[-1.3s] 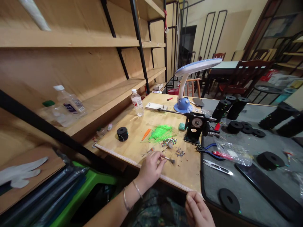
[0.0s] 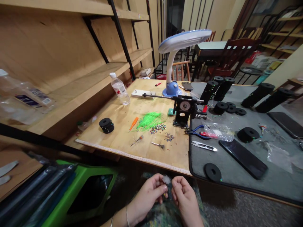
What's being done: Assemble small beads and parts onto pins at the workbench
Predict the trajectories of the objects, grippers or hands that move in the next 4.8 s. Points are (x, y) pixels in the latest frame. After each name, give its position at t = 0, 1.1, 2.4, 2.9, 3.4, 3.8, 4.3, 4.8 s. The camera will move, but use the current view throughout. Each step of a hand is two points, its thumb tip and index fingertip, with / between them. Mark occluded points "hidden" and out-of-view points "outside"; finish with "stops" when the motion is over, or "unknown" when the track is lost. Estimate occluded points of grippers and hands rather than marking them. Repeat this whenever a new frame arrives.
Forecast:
wire bundle with round gray tuft: (166, 180) (163, 182) (159, 177) (162, 181) (163, 180) (162, 176) (162, 176) (163, 178)
left hand: (140, 186)/(138, 184) (143, 187)/(138, 187) (140, 178)/(136, 181) (141, 183)/(137, 185) (142, 183)/(137, 184) (141, 180)/(138, 181) stops

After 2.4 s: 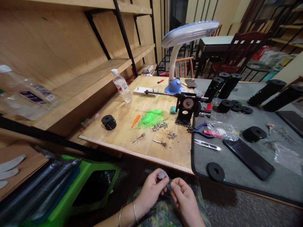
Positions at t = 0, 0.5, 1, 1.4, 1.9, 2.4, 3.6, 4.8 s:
right hand: (143, 179)/(142, 187) (143, 177)/(142, 183) (144, 177)/(144, 183) (145, 175)/(146, 183) (145, 176)/(143, 179) (144, 176)/(144, 182) (144, 183)/(145, 172) (142, 181)/(142, 173)

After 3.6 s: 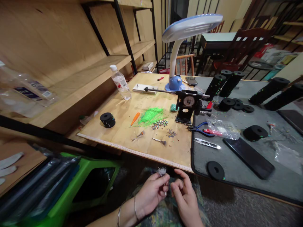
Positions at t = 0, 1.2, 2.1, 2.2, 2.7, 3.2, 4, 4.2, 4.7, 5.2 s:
wire bundle with round gray tuft: (162, 172) (162, 175) (163, 175) (163, 175) (163, 175) (163, 176) (163, 176) (161, 178) (157, 180) (144, 161)
left hand: (140, 174)/(136, 178) (142, 176)/(137, 179) (143, 178)/(140, 179) (143, 178)/(140, 180) (144, 178)/(140, 181) (144, 178)/(138, 183) (142, 180)/(137, 183) (142, 180)/(140, 184) (137, 184)/(133, 189) (122, 170)/(121, 171)
right hand: (143, 181)/(145, 170) (142, 179)/(142, 172) (139, 181)/(138, 173) (139, 180)/(138, 173) (140, 179)/(138, 172) (143, 177)/(141, 178) (146, 175)/(146, 182) (143, 176)/(143, 183) (137, 186)/(137, 191) (142, 175)/(145, 182)

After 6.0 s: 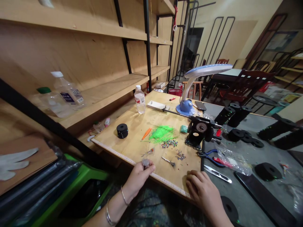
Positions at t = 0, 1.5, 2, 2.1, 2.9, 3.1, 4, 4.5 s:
wire bundle with round gray tuft: (146, 163) (147, 161) (136, 144) (137, 145) (141, 147) stops
silver thread snips: (218, 174) (218, 174) (218, 174) (218, 174) (218, 174) (217, 181) (216, 196) (206, 201)
left hand: (127, 165)/(124, 168) (130, 166)/(127, 169) (104, 146)/(106, 143) (107, 144)/(107, 142) (158, 172)/(154, 173) (155, 176)/(152, 180) (150, 183)/(155, 186) (153, 187)/(159, 191)
right hand: (160, 179)/(157, 179) (134, 170)/(133, 178) (145, 164)/(142, 167) (147, 164)/(143, 166) (156, 166)/(152, 168) unknown

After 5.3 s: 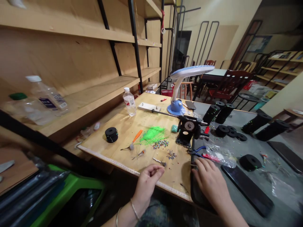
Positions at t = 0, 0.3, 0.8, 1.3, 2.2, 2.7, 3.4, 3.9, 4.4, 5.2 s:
left hand: (135, 167)/(133, 170) (129, 166)/(130, 168) (106, 166)/(107, 169) (120, 204)/(124, 193) (120, 205)/(123, 178) (123, 204)/(126, 180) (123, 203)/(126, 180) (123, 202)/(126, 179) (121, 197)/(124, 179) (126, 191)/(129, 179)
right hand: (163, 167)/(162, 161) (127, 172)/(125, 170) (127, 177)/(126, 183) (129, 177)/(128, 183) (132, 179)/(132, 184) (145, 184)/(144, 188) (150, 188)/(148, 193) (154, 189)/(151, 191) (154, 190)/(151, 192) (149, 188)/(150, 192)

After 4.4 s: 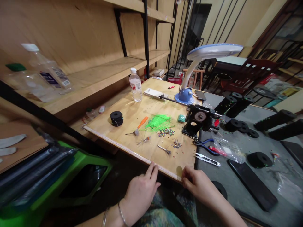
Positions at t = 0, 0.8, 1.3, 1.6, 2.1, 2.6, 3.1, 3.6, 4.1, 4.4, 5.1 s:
left hand: (125, 180)/(128, 165) (130, 176)/(134, 166) (148, 178)/(147, 186) (148, 178)/(146, 185) (149, 179)/(146, 186) (151, 181)/(148, 186) (147, 175)/(144, 181) (148, 177)/(145, 183) (150, 180)/(147, 186) (149, 176)/(146, 182) (151, 181)/(153, 178)
right hand: (157, 178)/(154, 180) (153, 176)/(153, 180) (151, 179)/(153, 181) (152, 184)/(155, 184) (154, 182)/(157, 185) (153, 182)/(154, 185) (158, 183)/(153, 178) (157, 183)/(160, 187) (154, 182)/(157, 188) (163, 180)/(158, 175) (167, 179)/(158, 167)

